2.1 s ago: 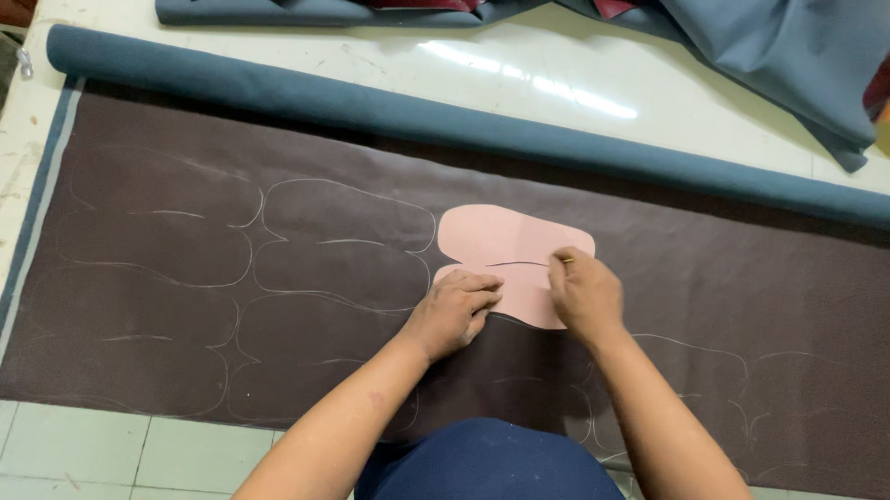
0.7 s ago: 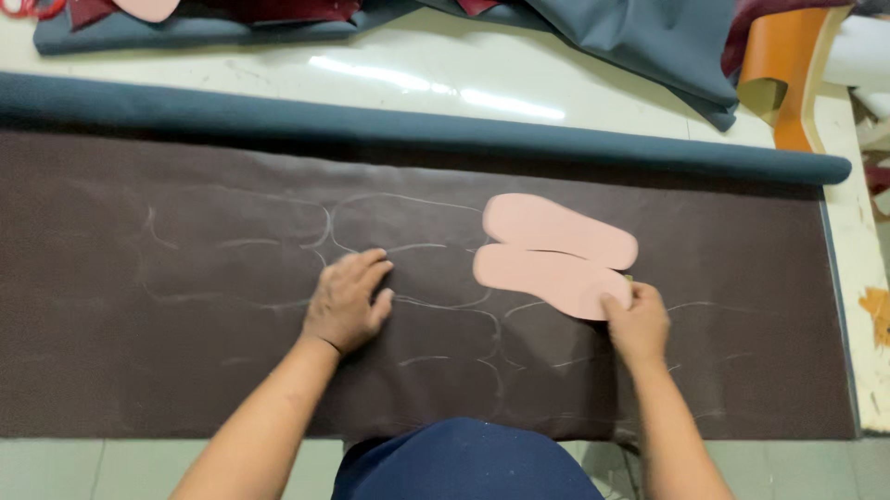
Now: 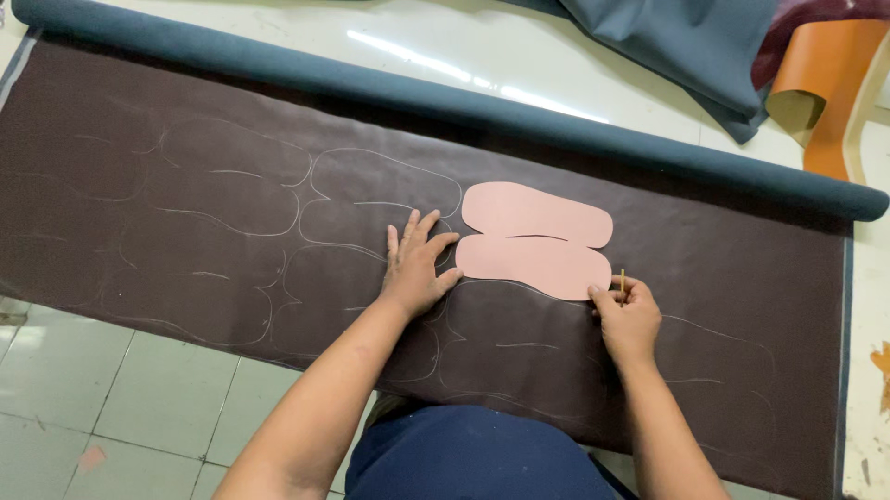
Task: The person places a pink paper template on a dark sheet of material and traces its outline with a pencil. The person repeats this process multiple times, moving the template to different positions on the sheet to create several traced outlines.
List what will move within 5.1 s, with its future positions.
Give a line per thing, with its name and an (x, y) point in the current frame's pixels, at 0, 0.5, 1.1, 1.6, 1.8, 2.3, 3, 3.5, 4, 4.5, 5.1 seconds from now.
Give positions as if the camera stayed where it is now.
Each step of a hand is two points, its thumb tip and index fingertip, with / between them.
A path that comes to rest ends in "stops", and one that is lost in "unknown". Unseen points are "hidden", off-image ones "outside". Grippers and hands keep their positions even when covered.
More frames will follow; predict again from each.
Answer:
small yellow pencil: (622, 285) (623, 284) (619, 283) (616, 279) (578, 239) (465, 248) (473, 192) (590, 199) (601, 247) (607, 300) (571, 283)
left hand: (458, 276)/(456, 238) (461, 276)/(461, 243) (462, 277)/(463, 246) (503, 289)/(513, 274) (514, 301)/(519, 271) (508, 317)/(515, 304) (517, 293)/(523, 272) (513, 296)/(525, 268) (509, 299)/(526, 271) (521, 279)/(524, 279) (524, 248)/(519, 267)
right hand: (593, 286)/(610, 279) (593, 291)/(609, 287) (593, 287)/(609, 282) (592, 288)/(617, 285) (566, 246)/(570, 248) (461, 244)/(465, 244) (474, 185)/(480, 186) (592, 194)/(596, 195) (608, 243)/(607, 242) (605, 300)/(609, 296) (487, 280)/(481, 271)

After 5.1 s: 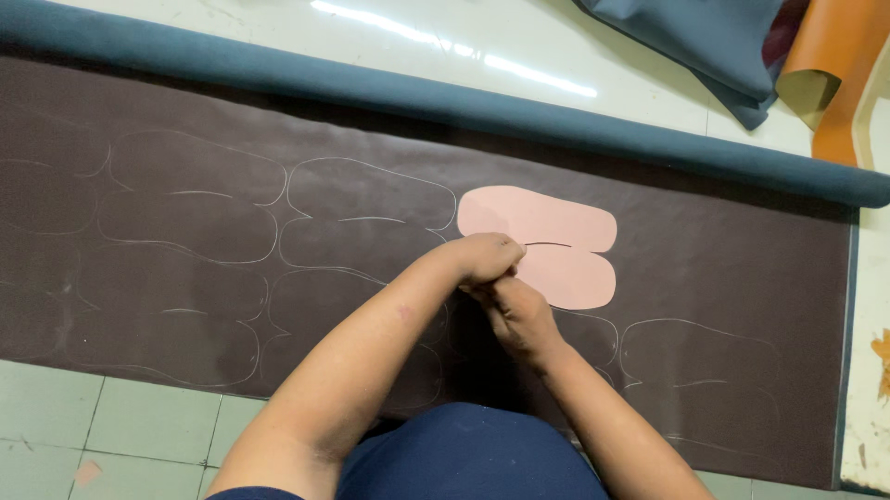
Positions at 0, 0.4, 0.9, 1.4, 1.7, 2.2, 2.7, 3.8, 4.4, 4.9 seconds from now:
pink paper template: (538, 244) (538, 244) (538, 244) (538, 244) (538, 244) (545, 257) (720, 295) (726, 277) (732, 279) (735, 279)
small yellow pencil: (571, 295) (545, 285) (516, 245) (550, 244) (595, 257) (595, 304) hidden (776, 312) (775, 311) (769, 310)
left hand: (518, 252)/(512, 271) (510, 272)/(511, 280) (492, 295)/(512, 277) (496, 298)/(510, 278) (495, 299)/(510, 274) (502, 298)/(507, 266) (502, 298)/(499, 256) (622, 313)/(619, 280) stops
right hand: (482, 297)/(475, 287) (551, 273)/(545, 275) (533, 244)/(527, 243) (555, 244)/(556, 242) (606, 259)/(593, 261) (577, 307)/(583, 302) (750, 356)/(780, 361) (746, 317)/(758, 305) stops

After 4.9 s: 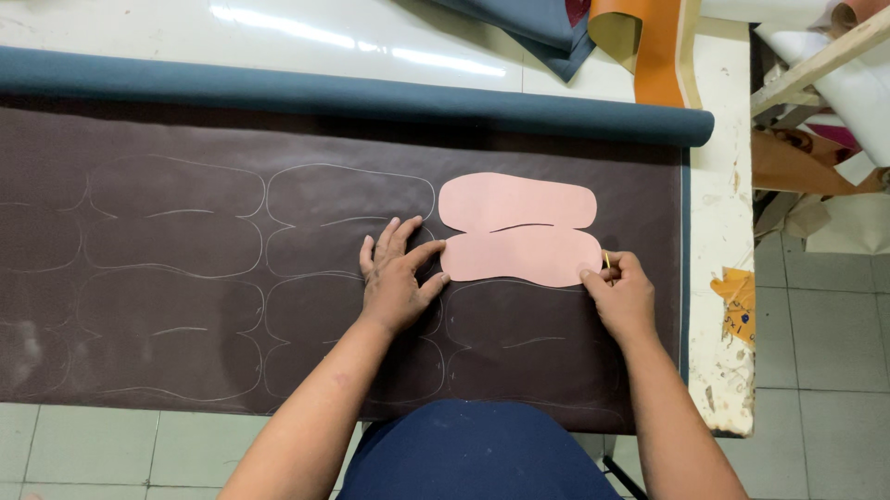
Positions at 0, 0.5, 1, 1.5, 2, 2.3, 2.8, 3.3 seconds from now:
small yellow pencil: (608, 261) (607, 262) (452, 248) (462, 224) (449, 189) (496, 161) (617, 197) (624, 245)
left hand: (447, 279)/(443, 248) (488, 282)/(492, 272) (496, 305)/(501, 278) (502, 295)/(505, 280) (502, 289)/(508, 262) (501, 292)/(507, 261) (498, 294)/(508, 261) (496, 290)/(507, 268)
right hand: (584, 271)/(601, 258) (588, 272)/(606, 258) (451, 238)/(452, 238) (456, 222)/(460, 222) (444, 188)/(447, 186) (489, 161)/(492, 161) (613, 196)/(613, 195) (613, 240)/(609, 240)

